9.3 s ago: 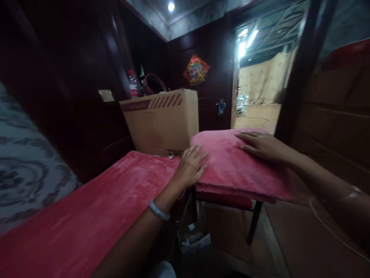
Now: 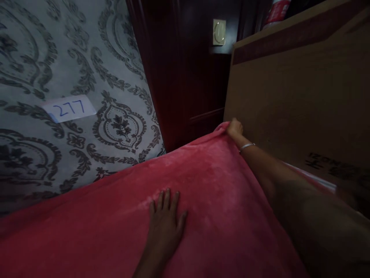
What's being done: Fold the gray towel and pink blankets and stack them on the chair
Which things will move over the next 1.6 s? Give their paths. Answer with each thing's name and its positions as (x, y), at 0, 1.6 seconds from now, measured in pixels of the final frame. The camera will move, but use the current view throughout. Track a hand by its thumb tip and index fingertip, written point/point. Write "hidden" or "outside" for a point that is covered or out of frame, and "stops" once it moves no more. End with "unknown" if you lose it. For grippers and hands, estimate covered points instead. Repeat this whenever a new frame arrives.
large coral-pink fleece blanket: (156, 220) (167, 219)
right hand: (229, 125)/(229, 124) (284, 164)/(281, 159)

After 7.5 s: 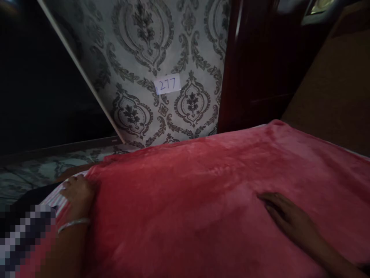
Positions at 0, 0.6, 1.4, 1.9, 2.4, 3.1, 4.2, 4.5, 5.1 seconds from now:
large coral-pink fleece blanket: (214, 205) (209, 214) (215, 208) (225, 208) (220, 205) (221, 208) (225, 210) (227, 207) (230, 211)
left hand: (90, 178)/(86, 179) (176, 182)/(178, 181) (178, 174)/(178, 178) (178, 179)/(183, 180) (127, 200)/(135, 190) (133, 197)/(134, 196) (124, 203)/(127, 197) (121, 211)/(127, 210) (105, 205)/(111, 201)
right hand: (265, 207)/(258, 195) (228, 172)/(225, 173) (212, 178)/(207, 173) (219, 171)/(215, 173) (220, 173)/(216, 174) (223, 172)/(219, 172) (218, 180)/(216, 181) (218, 181)/(216, 182) (222, 188)/(217, 177)

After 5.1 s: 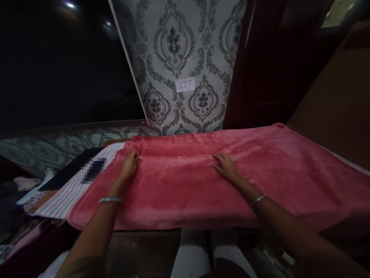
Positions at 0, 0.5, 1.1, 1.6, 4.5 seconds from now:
large coral-pink fleece blanket: (214, 178) (210, 179) (225, 185) (254, 198) (226, 181)
left hand: (135, 159)/(138, 158) (134, 152)/(136, 154) (125, 151)/(129, 151) (89, 141)/(100, 137) (138, 167)/(139, 171)
right hand: (213, 164)/(211, 157) (213, 159)/(212, 159) (234, 150)/(230, 150) (312, 131)/(295, 125) (219, 152)/(216, 149)

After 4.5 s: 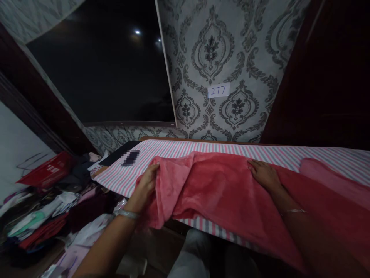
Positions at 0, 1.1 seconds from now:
large coral-pink fleece blanket: (251, 201) (231, 193)
left hand: (162, 162)/(162, 165) (135, 170)/(134, 169)

